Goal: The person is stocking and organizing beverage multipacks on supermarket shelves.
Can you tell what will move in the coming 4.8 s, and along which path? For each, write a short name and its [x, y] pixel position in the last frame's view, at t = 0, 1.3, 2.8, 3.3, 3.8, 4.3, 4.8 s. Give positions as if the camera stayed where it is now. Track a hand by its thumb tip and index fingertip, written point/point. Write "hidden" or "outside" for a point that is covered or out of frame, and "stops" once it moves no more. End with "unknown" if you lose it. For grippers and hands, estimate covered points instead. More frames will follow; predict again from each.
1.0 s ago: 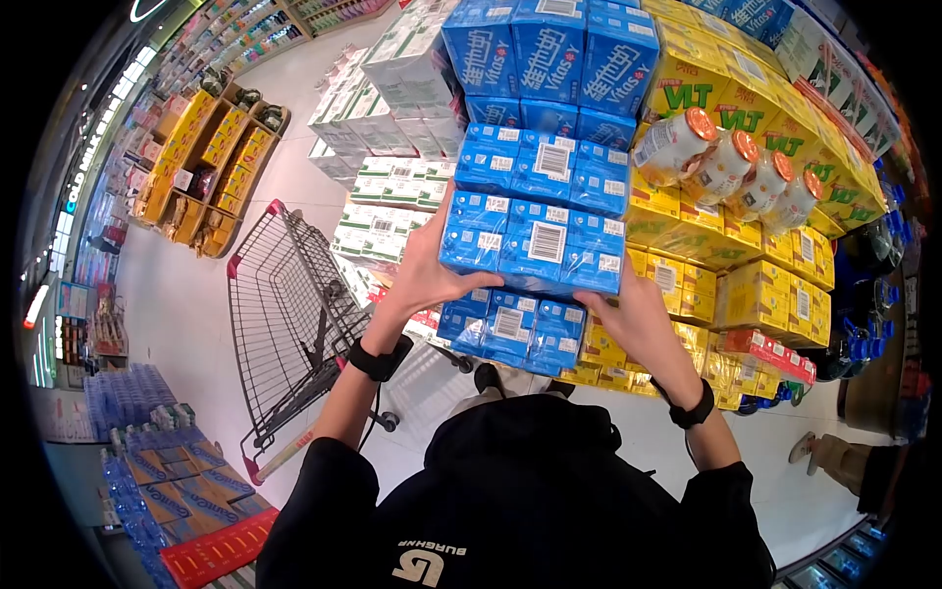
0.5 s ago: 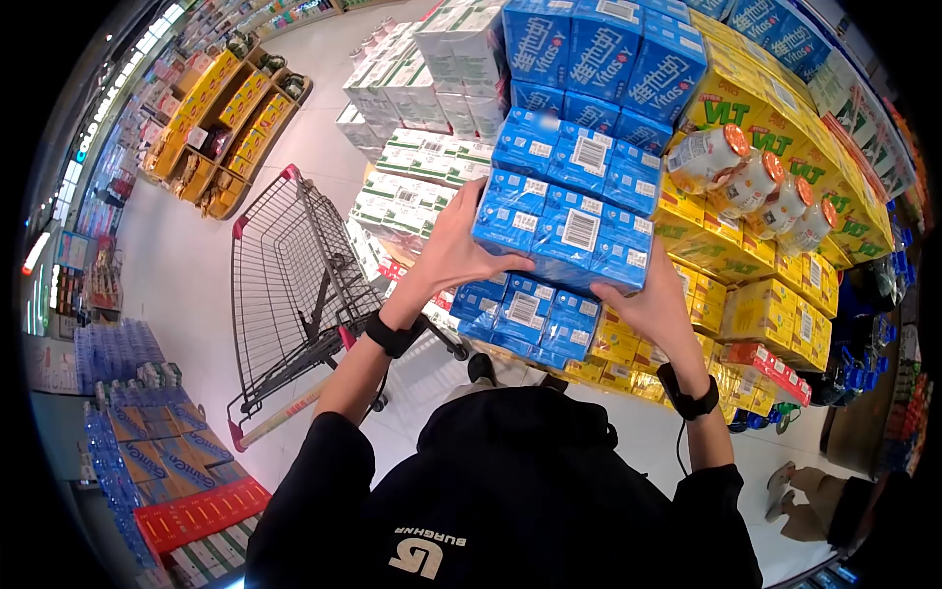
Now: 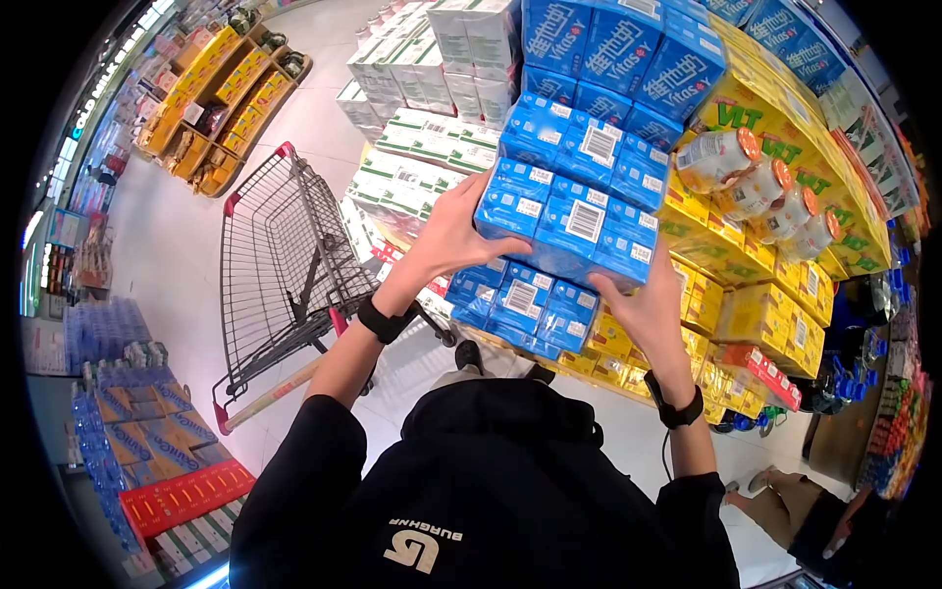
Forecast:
left hand: [525, 254]/[503, 164] [515, 259]/[489, 156] [510, 257]/[485, 143] [521, 253]/[511, 138] [518, 251]/[546, 138] [527, 254]/[583, 161] [511, 255]/[549, 165]
right hand: [597, 280]/[636, 227] [537, 161]/[516, 91] [605, 272]/[636, 181] [609, 283]/[638, 211] [600, 275]/[626, 185] [575, 267]/[598, 170] [572, 268]/[593, 170]

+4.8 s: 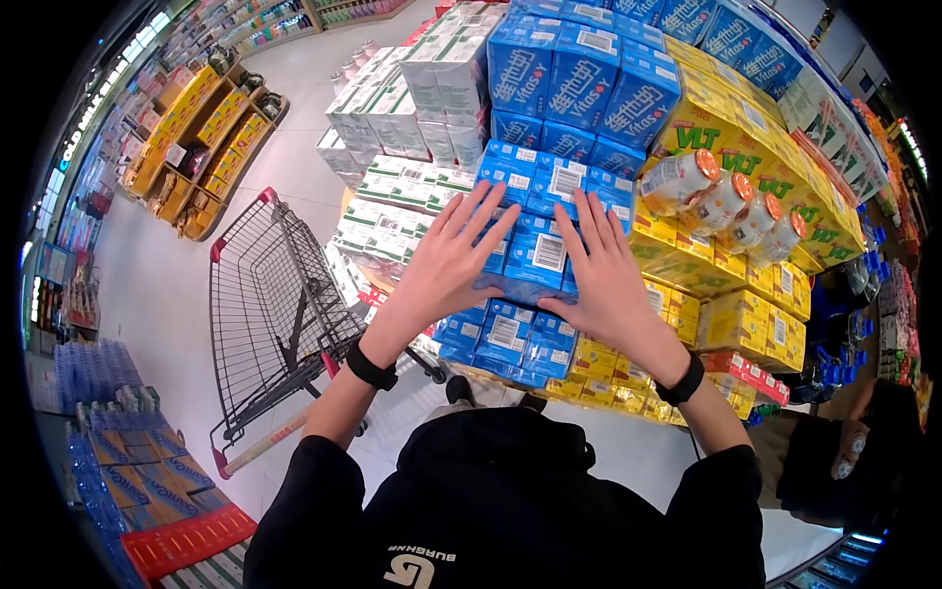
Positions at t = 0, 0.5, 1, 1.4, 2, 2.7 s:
left hand: [492, 293]/[520, 207] [483, 292]/[509, 207] [513, 297]/[546, 211] [515, 294]/[550, 211] [551, 307]/[601, 223] [573, 312]/[615, 244]

